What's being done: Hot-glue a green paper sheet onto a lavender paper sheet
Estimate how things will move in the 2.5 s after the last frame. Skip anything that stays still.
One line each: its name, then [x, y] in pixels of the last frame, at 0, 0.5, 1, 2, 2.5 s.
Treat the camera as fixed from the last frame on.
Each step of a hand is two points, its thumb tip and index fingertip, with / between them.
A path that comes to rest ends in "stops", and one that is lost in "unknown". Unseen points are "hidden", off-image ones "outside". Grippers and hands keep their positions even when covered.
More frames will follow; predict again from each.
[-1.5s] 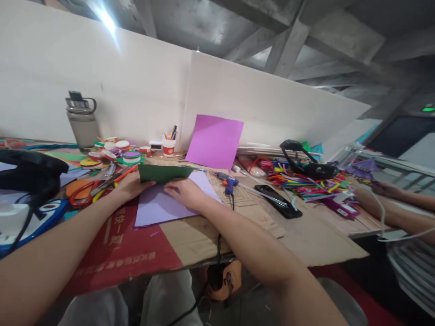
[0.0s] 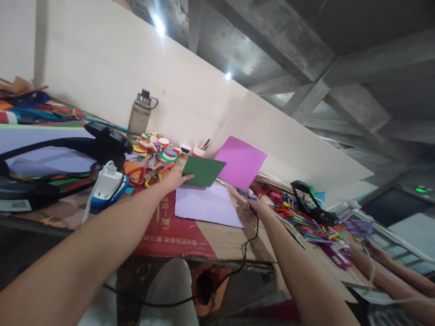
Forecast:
green paper sheet: [202, 171] [202, 168] [198, 166] [204, 164] [202, 161]
blue hot glue gun: [249, 197] [243, 175] [226, 184] [222, 188] [221, 187]
left hand: [194, 174]/[193, 170] [196, 173]/[184, 172] [195, 167]/[189, 167] [193, 177]/[190, 173] [193, 175]/[187, 173]
right hand: [245, 199]/[247, 198] [233, 185]/[235, 182] [222, 194]/[221, 193] [219, 195]/[216, 191] [218, 194]/[216, 189]

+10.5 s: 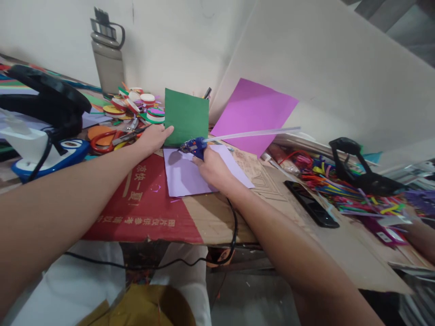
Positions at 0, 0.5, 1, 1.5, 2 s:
blue hot glue gun: [194, 147] [186, 146] [185, 146] [185, 148] [180, 147]
right hand: [195, 157]/[198, 152] [185, 156]/[187, 149] [185, 156]/[186, 150] [184, 157]/[185, 151] [181, 157]/[181, 150]

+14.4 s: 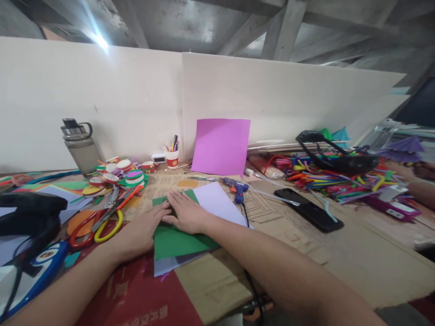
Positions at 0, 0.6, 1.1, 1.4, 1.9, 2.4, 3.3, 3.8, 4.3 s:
right hand: [161, 218]/[167, 194] [162, 217]/[166, 192] [160, 226]/[158, 202] [159, 233]/[154, 209] [163, 217]/[166, 195] [173, 208]/[182, 191] [175, 208]/[183, 191] [173, 214]/[175, 197] [173, 211]/[180, 194]

